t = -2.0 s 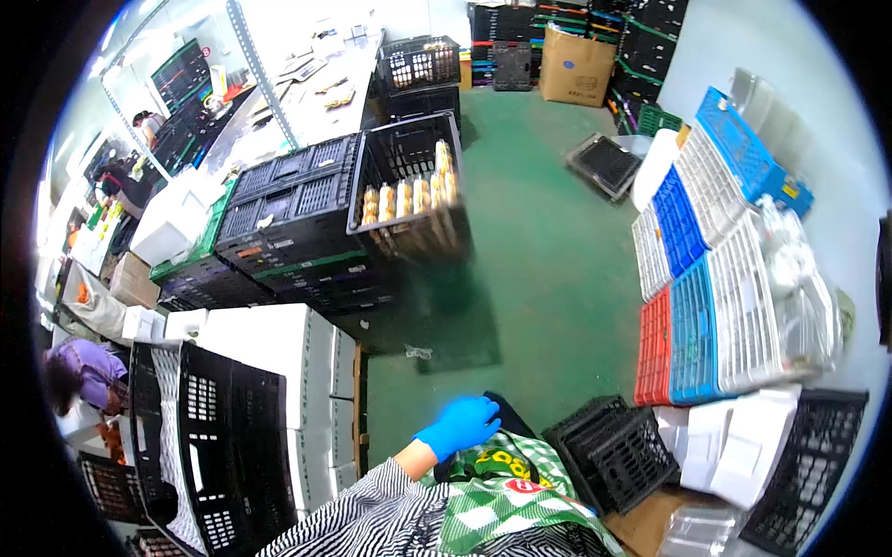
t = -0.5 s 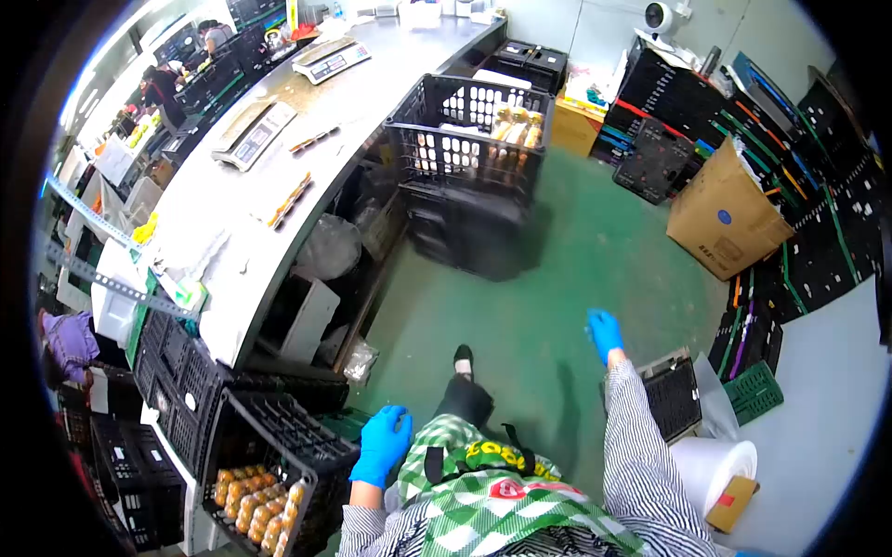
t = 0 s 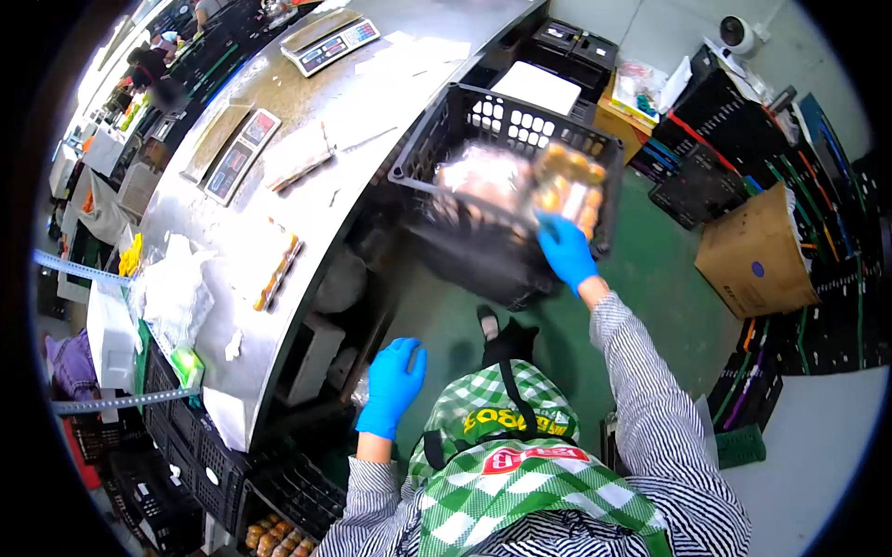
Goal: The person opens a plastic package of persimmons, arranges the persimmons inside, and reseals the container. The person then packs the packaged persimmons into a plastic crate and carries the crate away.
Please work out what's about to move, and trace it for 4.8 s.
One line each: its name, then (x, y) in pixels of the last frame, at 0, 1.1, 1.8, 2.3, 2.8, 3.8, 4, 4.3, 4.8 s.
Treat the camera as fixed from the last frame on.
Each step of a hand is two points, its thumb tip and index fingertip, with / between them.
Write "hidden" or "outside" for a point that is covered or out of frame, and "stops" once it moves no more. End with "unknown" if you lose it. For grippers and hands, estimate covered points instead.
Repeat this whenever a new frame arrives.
clear plastic persimmon package: (300, 156) (300, 156) (300, 156) (293, 164) (288, 171) (274, 260) (270, 264) (272, 264) (263, 260)
left hand: (424, 352)/(418, 342) (448, 154)/(441, 157) (275, 237)/(258, 247) (241, 285)/(249, 291) (234, 289)/(250, 290) (233, 295)/(241, 296) (234, 302)/(242, 300) (244, 307)/(245, 307) (228, 298)/(230, 299)
right hand: (542, 227)/(541, 210) (505, 158)/(509, 170) (370, 108)/(374, 93) (292, 161)/(314, 154) (294, 160)/(307, 162) (267, 219)/(274, 216) (266, 222)/(273, 219) (269, 218)/(274, 223) (261, 211)/(265, 215)

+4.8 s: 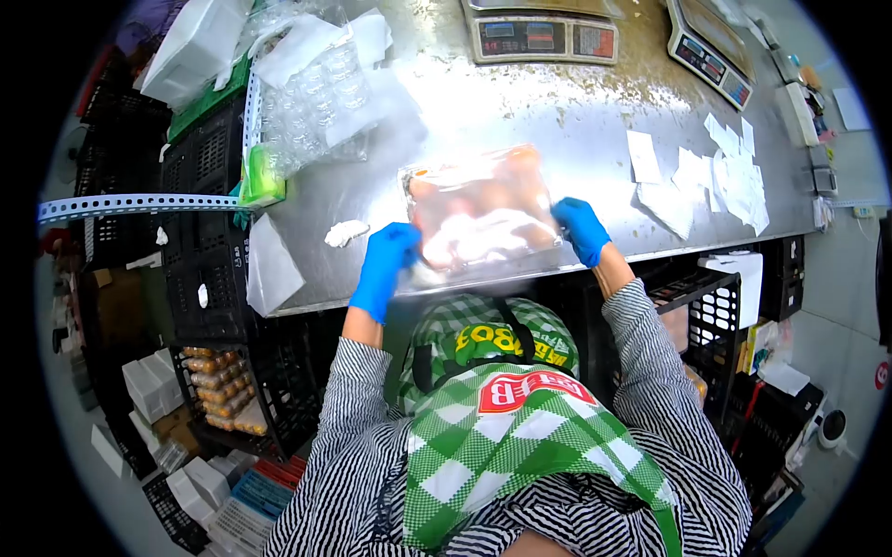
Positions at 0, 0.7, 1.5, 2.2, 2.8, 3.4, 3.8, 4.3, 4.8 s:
clear plastic persimmon package: (481, 213) (474, 201) (467, 184) (464, 187) (461, 191) (465, 192) (465, 187) (464, 185) (472, 177)
left hand: (418, 237)/(417, 237) (417, 222)/(417, 232) (416, 228)/(416, 231) (408, 216)/(406, 226) (404, 211)/(402, 223) (403, 219)/(407, 234) (436, 218)/(402, 195) (469, 214)/(484, 182) (465, 117)/(471, 98)
right hand: (550, 208)/(548, 216) (528, 226)/(520, 225) (455, 241)/(461, 231) (441, 238)/(438, 244) (438, 238)/(435, 246) (533, 206)/(539, 207) (538, 212)/(535, 211) (529, 217)/(533, 214) (527, 219)/(530, 215)

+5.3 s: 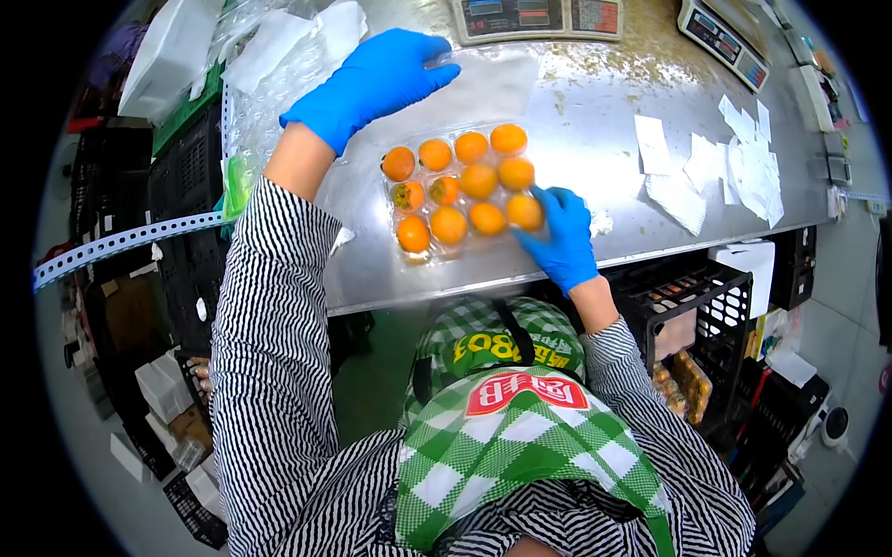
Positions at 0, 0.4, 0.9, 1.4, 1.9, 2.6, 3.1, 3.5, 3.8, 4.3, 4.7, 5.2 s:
orange persimmon: (524, 212) (525, 213) (553, 209) (569, 212) (544, 190) (544, 205) (487, 230) (480, 231) stops
small orange persimmon: (486, 217) (486, 217) (496, 218) (523, 205) (512, 221) stops
orange persimmon: (399, 163) (399, 163) (399, 163) (399, 163) (399, 163) (399, 163) (399, 163) (399, 163) (388, 175) (363, 176) (349, 216) (352, 230)
orange persimmon: (435, 155) (435, 155) (435, 155) (435, 155) (435, 155) (435, 155) (435, 155) (435, 155) (435, 155) (435, 163) (398, 176) (405, 173)
left hand: (451, 70)/(440, 47) (407, 95)/(399, 45) (491, 236)/(482, 209) (523, 230)/(514, 206) (410, 231)/(395, 212) (396, 253)/(381, 235) (438, 257)/(414, 228) (411, 253)/(376, 224) (397, 195)/(366, 163) (366, 183)/(361, 177) (344, 223)/(348, 217) (349, 239)/(346, 230)
right hand: (522, 229)/(538, 188) (520, 228)/(534, 193) (547, 216)/(556, 200) (566, 215)/(572, 201) (538, 194)/(552, 181) (536, 213)/(549, 197) (488, 246)/(502, 208) (455, 228)/(461, 196) (434, 213)/(443, 191) (414, 189)/(418, 157) (386, 183)/(378, 164) (385, 181)/(381, 153)

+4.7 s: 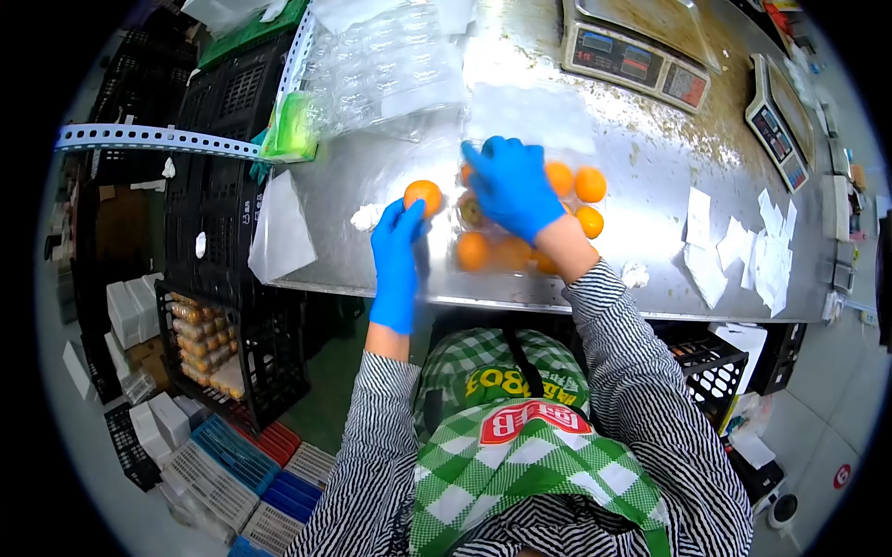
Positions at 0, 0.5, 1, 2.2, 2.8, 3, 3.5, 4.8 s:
orange persimmon: (422, 198) (422, 214) (531, 216) (549, 198) (483, 215) stops
left hand: (418, 204)/(418, 198) (421, 222)/(413, 211) (462, 233)/(456, 211) (489, 261)/(468, 236) (478, 222)/(467, 199) (478, 222)/(466, 196) (475, 218)/(461, 201) (491, 181)/(482, 158)
right hand: (475, 178)/(473, 156) (479, 176)/(484, 147) (528, 225)/(537, 196) (530, 225)/(549, 184) (478, 278)/(488, 241) (477, 276)/(484, 242) (617, 215)/(631, 195) (589, 189)/(604, 163)

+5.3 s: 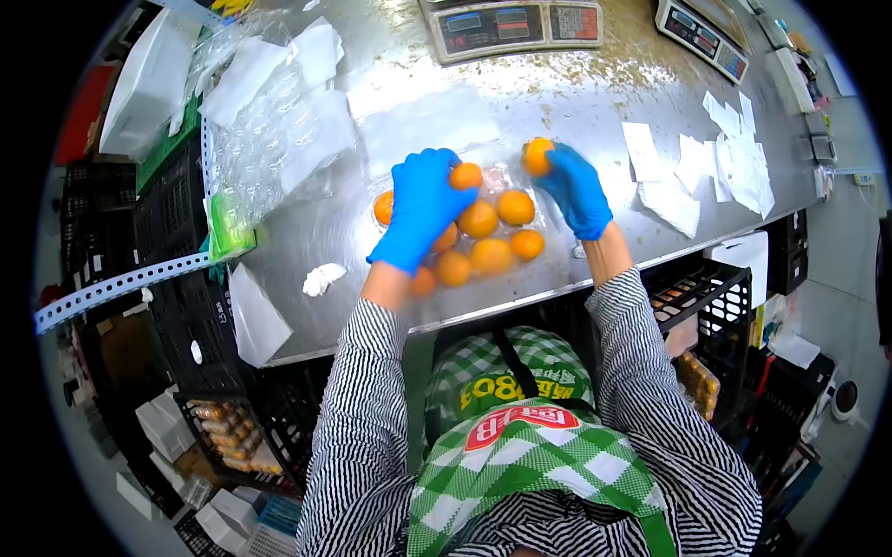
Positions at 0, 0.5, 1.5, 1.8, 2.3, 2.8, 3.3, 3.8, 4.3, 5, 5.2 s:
orange persimmon: (538, 156) (513, 165) (463, 179) (463, 179) hidden hidden hidden hidden hidden hidden hidden
orange persimmon: (466, 177) hidden hidden (501, 162) hidden hidden hidden hidden hidden hidden hidden
left hand: (472, 186)/(459, 165) (441, 156)/(433, 147) (347, 295)/(349, 289) (377, 279)/(384, 275) (351, 275)/(383, 277) (367, 280)/(369, 265) (395, 239)/(369, 238) (371, 272)/(370, 261) (392, 280)/(385, 266) stops
right hand: (550, 154)/(541, 143) (517, 179)/(518, 142) (467, 157)/(471, 121) (486, 80)/(494, 87) (522, 182)/(515, 144) (526, 194)/(528, 164) (524, 192)/(524, 155) (537, 198)/(538, 170) (568, 244)/(550, 200) (528, 219)/(531, 199) (530, 219)/(529, 199)

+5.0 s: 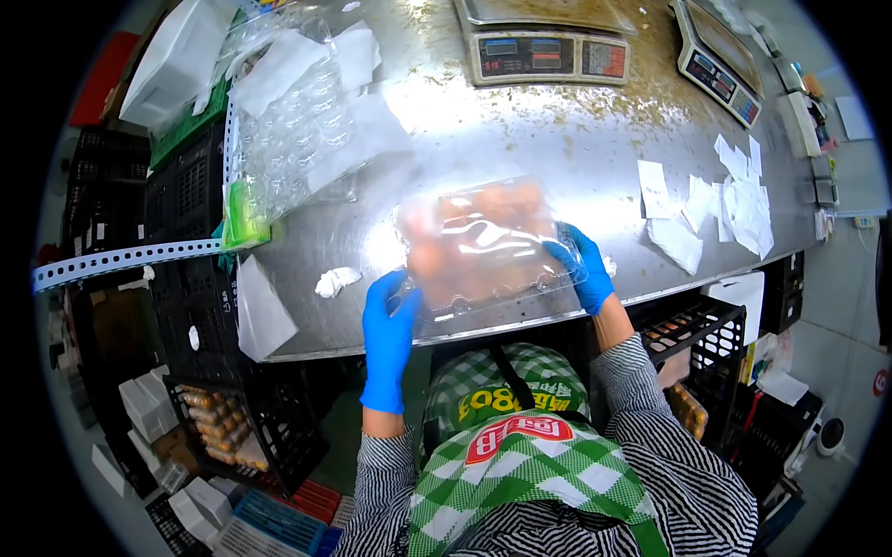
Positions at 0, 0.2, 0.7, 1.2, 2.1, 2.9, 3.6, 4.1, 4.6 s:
clear plastic persimmon package: (482, 251) (483, 251) (480, 253) (482, 258) (480, 251) (474, 280) (208, 457) (246, 436) (250, 436)
clear plastic persimmon package: hidden hidden hidden hidden hidden hidden (411, 309) (411, 309) (462, 267)
left hand: (414, 295)/(402, 276) (417, 293)/(405, 274) (412, 279)/(412, 279) (415, 283)/(415, 285) (452, 308)/(458, 307) (417, 338)/(431, 315) (214, 477)/(217, 473) (238, 445)/(246, 444) (250, 443)/(252, 441)
right hand: (545, 245)/(548, 227) (547, 245)/(547, 226) (562, 237)/(551, 236) (552, 260)/(551, 256) (523, 293)/(518, 295) (559, 303)/(540, 291) (274, 443)/(269, 436) (321, 417)/(323, 408) (475, 284)/(475, 280)

